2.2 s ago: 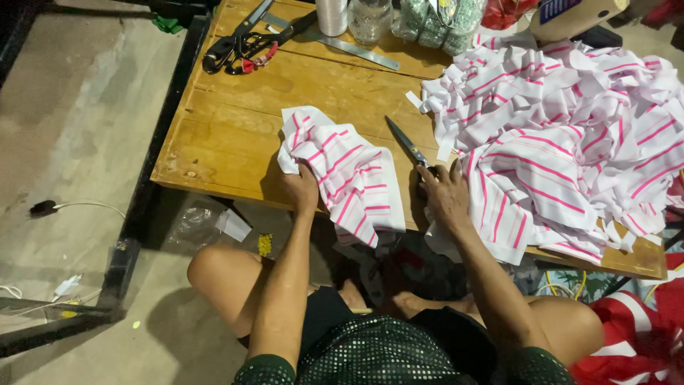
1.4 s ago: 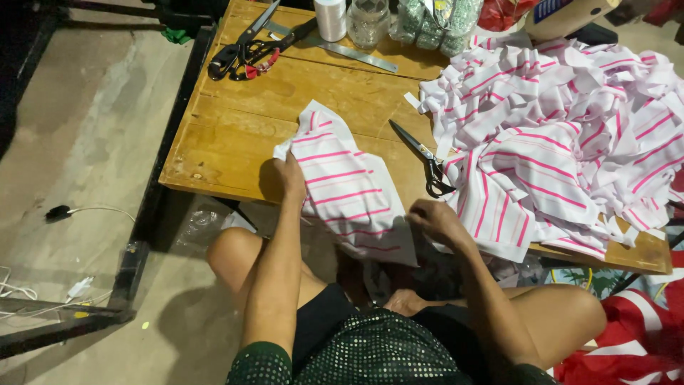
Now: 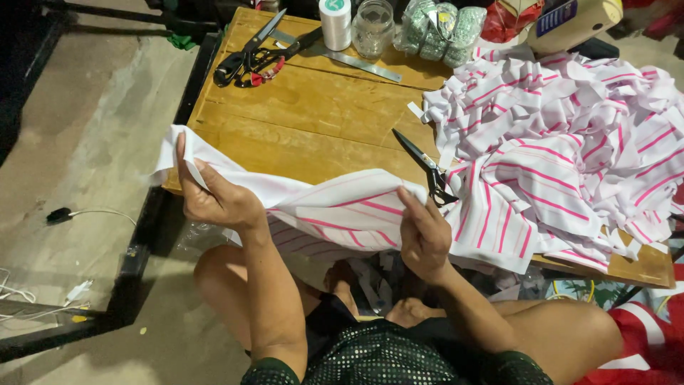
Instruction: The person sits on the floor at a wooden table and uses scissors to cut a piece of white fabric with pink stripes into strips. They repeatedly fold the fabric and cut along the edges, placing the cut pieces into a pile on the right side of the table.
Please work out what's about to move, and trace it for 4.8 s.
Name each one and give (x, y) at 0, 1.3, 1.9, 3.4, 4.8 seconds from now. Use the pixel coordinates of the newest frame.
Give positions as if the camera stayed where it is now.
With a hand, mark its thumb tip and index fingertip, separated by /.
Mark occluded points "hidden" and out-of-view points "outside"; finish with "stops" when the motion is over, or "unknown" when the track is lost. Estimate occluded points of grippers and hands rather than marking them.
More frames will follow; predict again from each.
white fabric piece with pink stripes: (321, 212) (309, 173) (312, 163) (292, 167) (286, 163)
black-handled scissors: (430, 168) (430, 168) (430, 168) (431, 166) (460, 216)
left hand: (191, 157)/(186, 136) (281, 126)/(261, 129) (281, 113)/(250, 99) (366, 188)/(339, 157) (368, 195)/(342, 159)
right hand: (409, 213)/(400, 190) (367, 204)/(373, 177) (359, 206)/(366, 175) (443, 196)/(446, 179) (463, 233)/(480, 247)

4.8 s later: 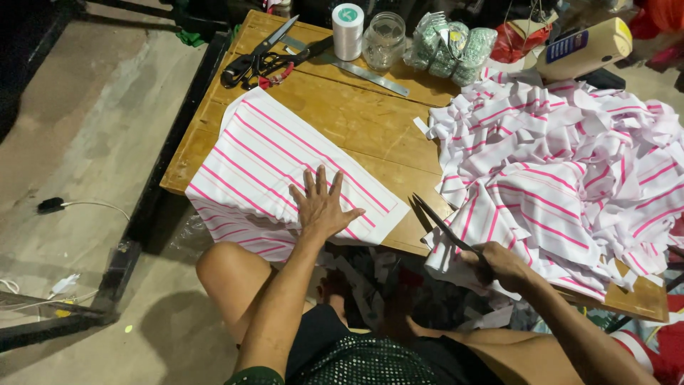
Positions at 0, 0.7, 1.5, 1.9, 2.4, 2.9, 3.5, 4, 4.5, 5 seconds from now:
black-handled scissors: (454, 237) (443, 237) (438, 236) (429, 230) (420, 223) (418, 220) (413, 219) (413, 218) (404, 211) (396, 205)
right hand: (456, 254)/(472, 270) (449, 259)/(463, 265) (447, 264)/(463, 271) (439, 259)/(453, 264) (429, 250)/(444, 255) (433, 241)/(444, 247) (419, 240)/(433, 247) (430, 244)/(442, 251) (413, 234)/(429, 240) (402, 230)/(417, 236)

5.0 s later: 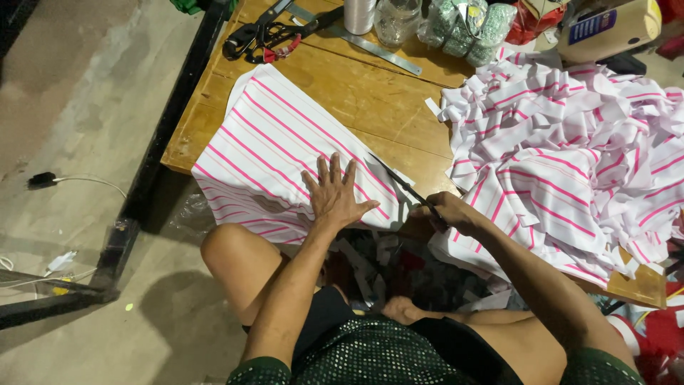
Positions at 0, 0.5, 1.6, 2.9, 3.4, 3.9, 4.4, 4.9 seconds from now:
white fabric piece with pink stripes: (289, 156) (289, 157) (290, 158) (291, 160) (297, 162) (308, 175) stops
black-handled scissors: (408, 188) (402, 183) (390, 171) (381, 162) (389, 177) (397, 186) (391, 185) (389, 185)
left hand: (377, 205)/(352, 161) (379, 208)/(354, 164) (380, 209)/(359, 166) (378, 211)/(361, 169) (350, 178)/(339, 153) (343, 172)/(313, 136) stops
right hand: (411, 214)/(426, 220) (410, 211)/(421, 217) (399, 194)/(413, 201) (388, 180)/(396, 187) (406, 203)/(412, 197) (409, 209)/(415, 211) (392, 207)/(409, 212) (396, 205)/(410, 213)

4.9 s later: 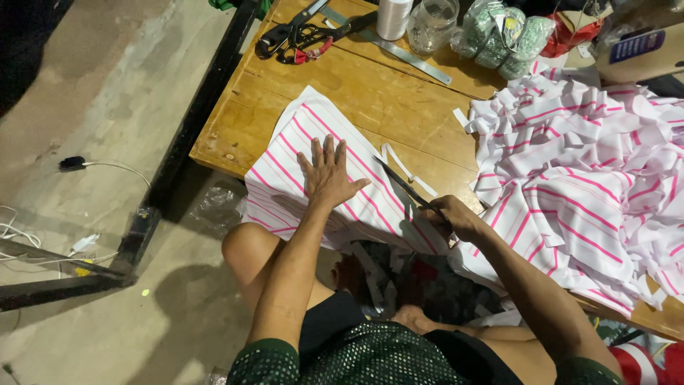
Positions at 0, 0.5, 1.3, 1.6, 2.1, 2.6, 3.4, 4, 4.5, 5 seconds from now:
black-handled scissors: (413, 194) (404, 186) (400, 183) (394, 176) (388, 170) (382, 164) (375, 156) (379, 164) (373, 149) (372, 148)
left hand: (368, 181)/(341, 142) (370, 185)/(342, 144) (374, 192)/(348, 150) (375, 196)/(351, 152) (376, 198)/(354, 155) (372, 203)/(357, 159) (377, 204)/(357, 159) (343, 150)/(327, 125) stops
right hand: (418, 215)/(431, 224) (410, 211)/(423, 219) (406, 207)/(419, 216) (399, 203)/(409, 212) (391, 194)/(406, 202) (383, 184)/(397, 193) (374, 180)/(391, 186) (378, 185)/(392, 192) (378, 167)/(390, 175) (377, 165)/(389, 175)

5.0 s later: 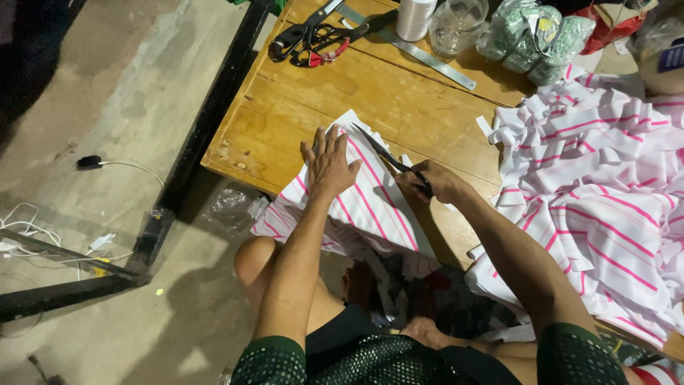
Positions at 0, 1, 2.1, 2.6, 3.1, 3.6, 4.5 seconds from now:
black-handled scissors: (391, 160) (387, 154) (390, 158) (385, 158) (383, 152) (379, 150) (480, 166)
right hand: (396, 179)/(408, 189) (395, 175)/(407, 183) (400, 183)/(406, 188) (401, 179)/(404, 188) (386, 174)/(400, 178) (383, 172)/(399, 179) (486, 194)/(489, 183)

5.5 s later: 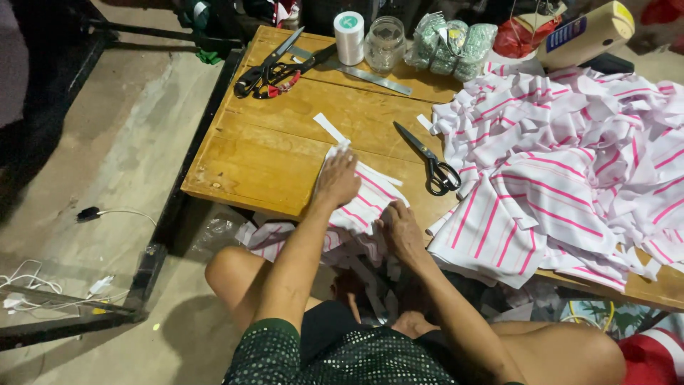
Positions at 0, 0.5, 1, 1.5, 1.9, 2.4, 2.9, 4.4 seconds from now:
white fabric piece with pink stripes: (353, 209) (365, 212) (377, 207) (368, 198) (362, 201) (333, 181) (330, 181) (287, 176)
thin white fabric strip: (340, 139) (275, 150) (422, 136) hidden hidden hidden hidden hidden
left hand: (359, 178)/(357, 156) (269, 175)/(258, 152) (415, 128)/(413, 130) (414, 217)/(415, 221) (389, 230)/(382, 225) (348, 165)/(334, 144) (386, 226)/(385, 215) (316, 156)/(302, 140)
right hand: (378, 221)/(385, 216) (377, 198)/(389, 177) (375, 200)/(386, 179) (386, 195)/(382, 177) (379, 176)/(374, 157) (371, 227)/(380, 208) (388, 180)/(383, 164) (365, 224)/(373, 200)

